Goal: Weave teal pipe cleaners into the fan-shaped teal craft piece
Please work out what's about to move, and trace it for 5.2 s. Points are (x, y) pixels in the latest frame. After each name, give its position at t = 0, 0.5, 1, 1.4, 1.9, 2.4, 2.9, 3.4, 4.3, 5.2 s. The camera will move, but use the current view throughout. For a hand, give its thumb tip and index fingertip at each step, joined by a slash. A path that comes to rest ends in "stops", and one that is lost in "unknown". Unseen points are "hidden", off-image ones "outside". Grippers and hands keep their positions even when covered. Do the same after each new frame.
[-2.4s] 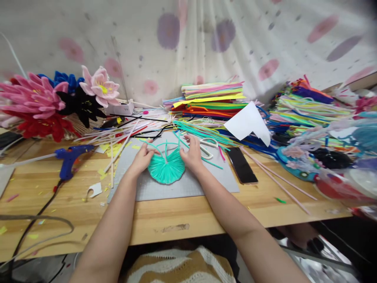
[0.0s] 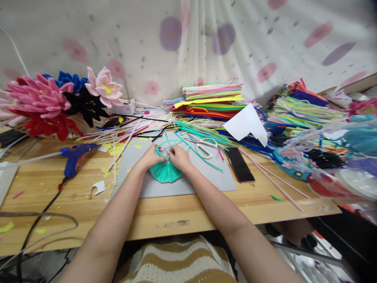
fan-shaped teal craft piece: (166, 167) (167, 168) (167, 164) (171, 163) (172, 162) (169, 164) (167, 165) (171, 167) (172, 161) (171, 162)
teal pipe cleaner: (199, 157) (195, 148) (189, 116) (169, 142) (172, 141) (169, 148) (183, 176) (190, 171) (195, 169) (168, 143)
left hand: (165, 160)/(161, 148) (166, 161)/(161, 151) (166, 157)/(160, 150) (167, 152)/(166, 148) (163, 149)/(160, 149) (156, 148)/(154, 148) (153, 146)/(153, 148) (156, 161)/(155, 160) (164, 146)/(161, 145) (160, 148)/(161, 145)
right hand: (167, 152)/(169, 155) (189, 144)/(187, 141) (186, 118)/(186, 122) (167, 147)/(167, 150) (175, 153)/(172, 153) (163, 152)/(162, 153) (157, 150)/(156, 152) (161, 153)/(160, 154) (172, 148)/(171, 151) (159, 142)/(164, 147)

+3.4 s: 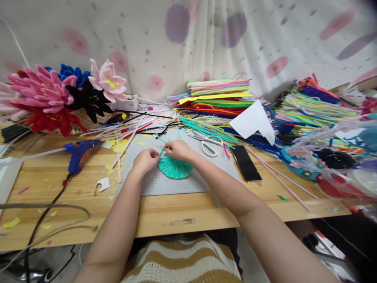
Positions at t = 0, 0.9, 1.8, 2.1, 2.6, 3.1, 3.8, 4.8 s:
teal pipe cleaner: (196, 168) (201, 167) (174, 140) (173, 140) (172, 140) (173, 139) hidden hidden
left hand: (160, 158)/(159, 157) (169, 143)/(165, 141) (165, 145)/(165, 142) (166, 146)/(167, 143) (166, 144)/(165, 144) (166, 146)/(165, 146) (167, 147)/(167, 149) (167, 148)/(167, 149)
right hand: (166, 150)/(164, 151) (176, 145)/(176, 148) (164, 139)/(169, 144) (162, 140)/(169, 146) (167, 144)/(167, 147) (170, 144)/(169, 148) (170, 147)/(164, 141) (169, 147)/(166, 146)

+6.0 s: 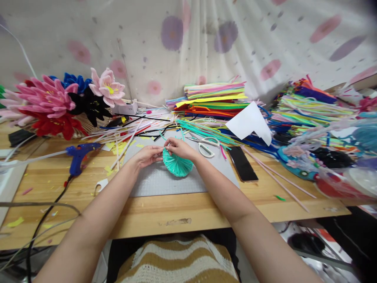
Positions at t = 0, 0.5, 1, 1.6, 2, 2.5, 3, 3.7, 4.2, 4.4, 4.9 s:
fan-shaped teal craft piece: (178, 162) (177, 163) (177, 163) (175, 161) (174, 159) (174, 158) (172, 159) stops
teal pipe cleaner: hidden hidden hidden (176, 139) (196, 141) (179, 124) (174, 131) (166, 134) (164, 133) stops
left hand: (165, 150)/(166, 150) (168, 151)/(166, 153) (163, 151)/(163, 153) (164, 147)/(163, 150) (162, 145)/(162, 151) (169, 149)/(166, 147) (171, 152)/(166, 149) (170, 152)/(165, 149) (168, 152)/(162, 147) (168, 152)/(161, 147) (166, 153)/(158, 148)
right hand: (166, 149)/(165, 148) (166, 149)/(164, 149) (167, 151)/(162, 145) (169, 152)/(169, 153) (171, 154)/(170, 156) (177, 150)/(177, 153) (175, 151)/(174, 152) (171, 149)/(173, 152) (172, 152)/(171, 153) (171, 152)/(172, 153) (175, 154)/(177, 158)

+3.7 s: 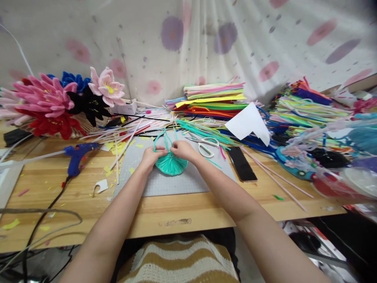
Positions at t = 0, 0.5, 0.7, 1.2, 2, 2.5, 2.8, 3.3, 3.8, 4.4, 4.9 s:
teal pipe cleaner: (166, 134) (164, 133) (163, 134) (162, 134) (161, 134) (159, 131) (145, 124) (139, 146) (139, 142) (135, 143) (135, 144)
left hand: (170, 152)/(165, 149) (168, 152)/(162, 147) (168, 153)/(161, 147) (166, 153)/(158, 148) (165, 150)/(157, 148) (166, 150)/(158, 146) (163, 151)/(161, 149) (163, 151)/(162, 149) (163, 149)/(161, 150) (161, 147)/(159, 148) (161, 148)/(157, 147)
right hand: (171, 149)/(172, 152) (172, 152)/(171, 153) (171, 152)/(172, 153) (175, 155)/(177, 158) (164, 147)/(165, 148) (166, 149)/(165, 149) (168, 148)/(167, 147) (171, 153)/(169, 152) stops

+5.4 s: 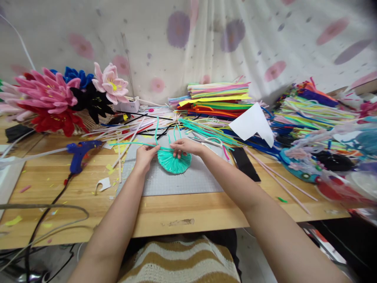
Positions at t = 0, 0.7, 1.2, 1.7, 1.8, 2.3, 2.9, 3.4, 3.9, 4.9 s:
teal pipe cleaner: (138, 144) (139, 144) (141, 149) (142, 148) (142, 145) (143, 144) (143, 141) (149, 137) (162, 138) (167, 147)
right hand: (168, 147)/(173, 152) (170, 149)/(171, 148) (171, 147)/(170, 144) (163, 147)/(163, 147) (163, 145)/(164, 145) (164, 145)/(165, 146) (164, 145)/(161, 141) (171, 139)/(155, 136) (164, 136)/(161, 139) (173, 148)/(171, 150)

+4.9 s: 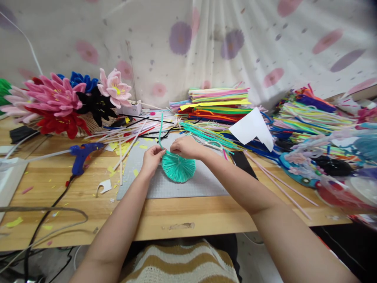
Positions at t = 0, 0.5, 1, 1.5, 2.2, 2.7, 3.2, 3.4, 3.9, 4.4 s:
teal pipe cleaner: (168, 150) (169, 153) (166, 153) (168, 154) (171, 154) (176, 155) (178, 151) (177, 153) (173, 157) (170, 154)
left hand: (168, 150)/(165, 150) (168, 153)/(163, 146) (165, 150)/(160, 147) (169, 148)/(166, 151) (169, 152)/(166, 151) (174, 153)/(171, 154) (174, 151)/(170, 147) (173, 152)/(171, 149) (169, 148)/(167, 151) (167, 147)/(162, 153)
right hand: (174, 151)/(172, 153) (172, 153)/(172, 153) (170, 156)/(170, 157) (171, 153)/(169, 152) (167, 150)/(169, 151) (169, 147)/(169, 148) (174, 153)/(178, 155) (175, 155)/(178, 157) (175, 159)/(179, 160) (177, 155)/(177, 159)

